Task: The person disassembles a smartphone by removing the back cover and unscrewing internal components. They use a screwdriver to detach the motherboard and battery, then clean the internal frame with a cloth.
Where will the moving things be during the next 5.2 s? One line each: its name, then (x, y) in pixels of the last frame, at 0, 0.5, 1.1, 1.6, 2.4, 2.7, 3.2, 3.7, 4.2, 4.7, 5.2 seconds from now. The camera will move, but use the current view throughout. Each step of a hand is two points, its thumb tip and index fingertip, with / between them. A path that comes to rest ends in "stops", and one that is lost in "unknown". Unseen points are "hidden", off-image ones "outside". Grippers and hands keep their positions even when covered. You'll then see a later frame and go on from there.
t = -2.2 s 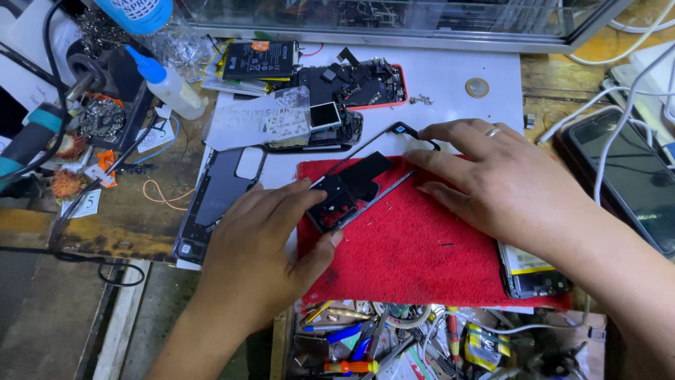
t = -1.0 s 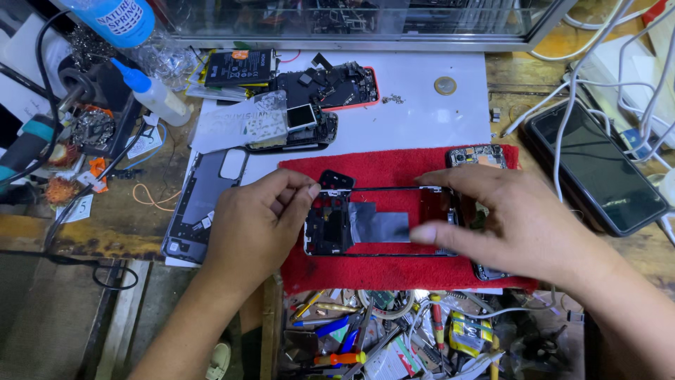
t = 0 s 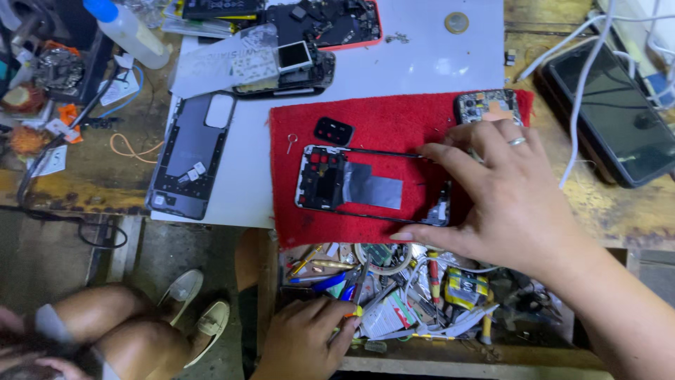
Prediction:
white glue tube with green band: (386, 315) (386, 315) (401, 323) (413, 343) (377, 373) outside outside (292, 200) (318, 170) stops
small white glue cap: hidden hidden hidden hidden (424, 347) (424, 335) (424, 308) (424, 264) (385, 246) stops
left hand: (355, 324)/(350, 312) (368, 326)/(362, 313) (392, 339)/(382, 311) (409, 344)/(407, 320) outside/(373, 352) outside/(378, 372) outside/(388, 350) (299, 197)/(296, 192) (333, 167)/(317, 168) stops
right hand: (404, 237)/(428, 148) (398, 249)/(427, 146) (438, 361)/(442, 336) (437, 342)/(443, 319) (437, 345)/(434, 377) (433, 376)/outside (436, 364)/(415, 351) (421, 268)/(425, 252) (384, 255)/(389, 239) stops

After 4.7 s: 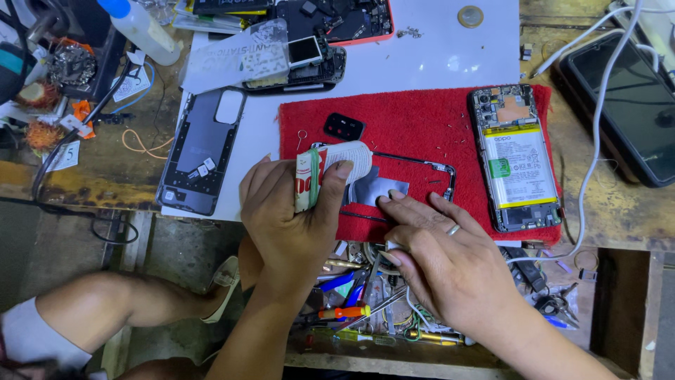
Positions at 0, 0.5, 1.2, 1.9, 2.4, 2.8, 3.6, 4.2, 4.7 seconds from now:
white glue tube with green band: (331, 172) (332, 172) (326, 171) (283, 276) outside outside outside outside outside
small white glue cap: (392, 246) (393, 246) (393, 246) (455, 299) (460, 350) (445, 364) outside outside outside
left hand: (344, 165)/(331, 169) (343, 164)/(328, 168) (337, 169)/(325, 171) (270, 290)/(263, 259) outside outside outside outside outside
right hand: (394, 257)/(398, 239) (393, 258)/(398, 239) (392, 257)/(398, 240) (455, 303)/(446, 286) (472, 358)/(452, 357) outside (441, 376)/(423, 351) outside/(424, 352) outside/(427, 355)

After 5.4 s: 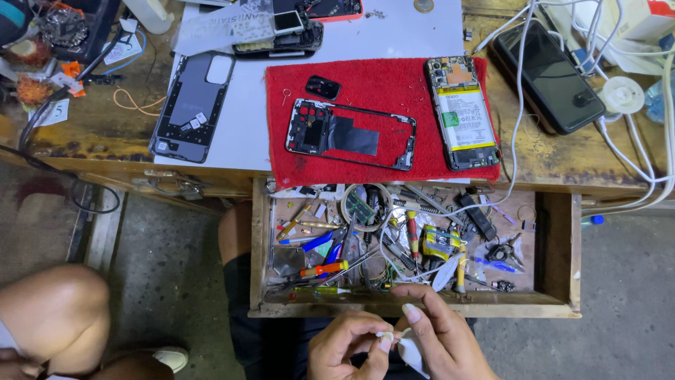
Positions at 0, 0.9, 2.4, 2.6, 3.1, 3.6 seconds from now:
white glue tube with green band: (411, 355) (414, 356) (422, 275) stops
metal tweezers: hidden hidden (337, 253) (324, 268) (359, 113) (371, 113)
left hand: (386, 336)/(384, 328) (406, 364)/(395, 346) (332, 265)/(341, 249) (340, 300)/(349, 248) (382, 124)/(377, 105) (391, 125)/(387, 109)
right hand: (411, 312)/(397, 293) (411, 321)/(403, 289) (424, 265)/(428, 243) (427, 252)/(437, 231) (405, 195)/(417, 157) (407, 193)/(420, 160)

